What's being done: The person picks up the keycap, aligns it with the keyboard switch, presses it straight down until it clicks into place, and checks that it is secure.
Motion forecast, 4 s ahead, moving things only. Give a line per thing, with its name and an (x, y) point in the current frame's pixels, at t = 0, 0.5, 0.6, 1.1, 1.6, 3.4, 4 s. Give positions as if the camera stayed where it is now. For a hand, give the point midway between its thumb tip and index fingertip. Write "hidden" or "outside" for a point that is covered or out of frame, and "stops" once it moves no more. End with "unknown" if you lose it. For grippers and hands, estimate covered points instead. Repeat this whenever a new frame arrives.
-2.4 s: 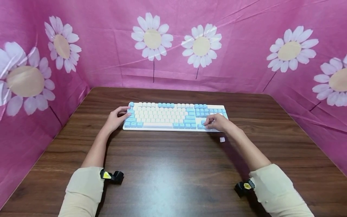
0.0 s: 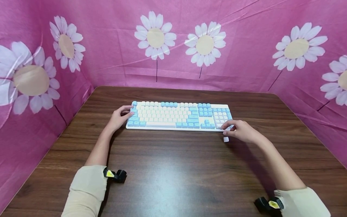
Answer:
small white keycap: (226, 139) (226, 139) (226, 139) (227, 139) (227, 139) (227, 134) (229, 127)
right hand: (227, 132) (230, 138) (230, 139) (231, 142) (231, 141) (231, 136) (232, 129)

